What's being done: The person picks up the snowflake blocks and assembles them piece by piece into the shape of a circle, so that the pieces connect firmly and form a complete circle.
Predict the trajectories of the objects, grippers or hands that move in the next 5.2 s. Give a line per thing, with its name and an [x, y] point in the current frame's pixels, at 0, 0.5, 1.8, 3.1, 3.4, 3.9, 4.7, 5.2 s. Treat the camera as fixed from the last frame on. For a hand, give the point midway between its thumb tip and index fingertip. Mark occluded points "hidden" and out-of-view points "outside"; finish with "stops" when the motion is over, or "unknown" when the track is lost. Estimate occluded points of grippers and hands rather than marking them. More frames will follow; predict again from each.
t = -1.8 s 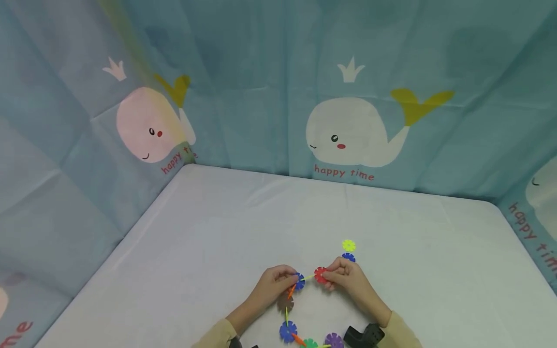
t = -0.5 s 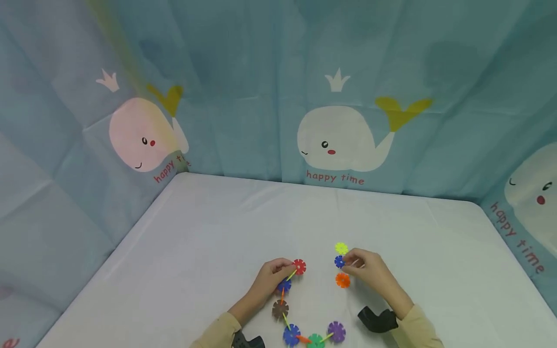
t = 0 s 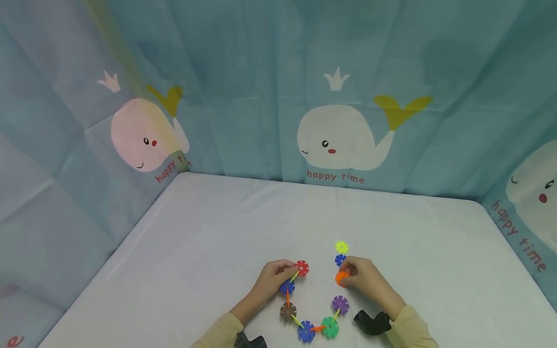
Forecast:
multicolored snowflake block chain: [302, 325] [303, 327] [299, 331] [299, 333] [299, 333] [299, 335] [302, 334] [308, 334]
orange snowflake block: [342, 277] [319, 272] [314, 273] [314, 271] [314, 271] [313, 275] stops
blue snowflake block: [340, 260] [340, 260] hidden [325, 271] [325, 271] [324, 274] [324, 272] [329, 273]
left hand: [294, 272] [298, 274] [296, 278] [295, 276] [296, 276] [295, 278] [297, 281] [299, 285]
right hand: [334, 279] [316, 278] [319, 270] [323, 271] [323, 271] [322, 277] [321, 272] [312, 278]

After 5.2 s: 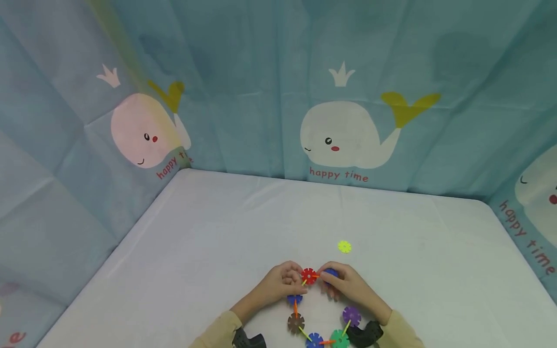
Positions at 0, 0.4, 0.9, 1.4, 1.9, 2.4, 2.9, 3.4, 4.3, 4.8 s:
red snowflake block: [309, 276] [310, 277] [311, 278] [311, 279] [309, 279] [301, 286] [297, 282] stops
orange snowflake block: [319, 276] [320, 277] [321, 278] [322, 279] [320, 276] [311, 281] [306, 274] stops
blue snowflake block: [332, 274] [332, 279] [332, 281] [332, 283] [329, 275] [320, 276] [316, 270] stops
neon yellow snowflake block: [345, 246] [345, 246] [345, 246] [345, 246] [345, 246] [345, 246] [343, 251] [344, 258] [328, 270] [324, 272]
left hand: [301, 285] [301, 285] [301, 285] [300, 287] [305, 283] [313, 278] [308, 273] stops
right hand: [314, 278] [316, 280] [315, 280] [313, 279] [318, 277] [323, 276] [341, 261] [336, 262] [326, 276] [323, 280]

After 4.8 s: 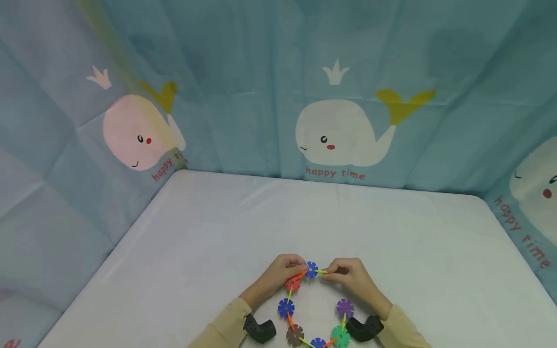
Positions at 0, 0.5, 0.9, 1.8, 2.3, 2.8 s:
multicolored snowflake block chain: [304, 338] [308, 334] [317, 324] [320, 328] [317, 327] hidden
right hand: [321, 280] [337, 296] [335, 272] [331, 275] [329, 275] unknown

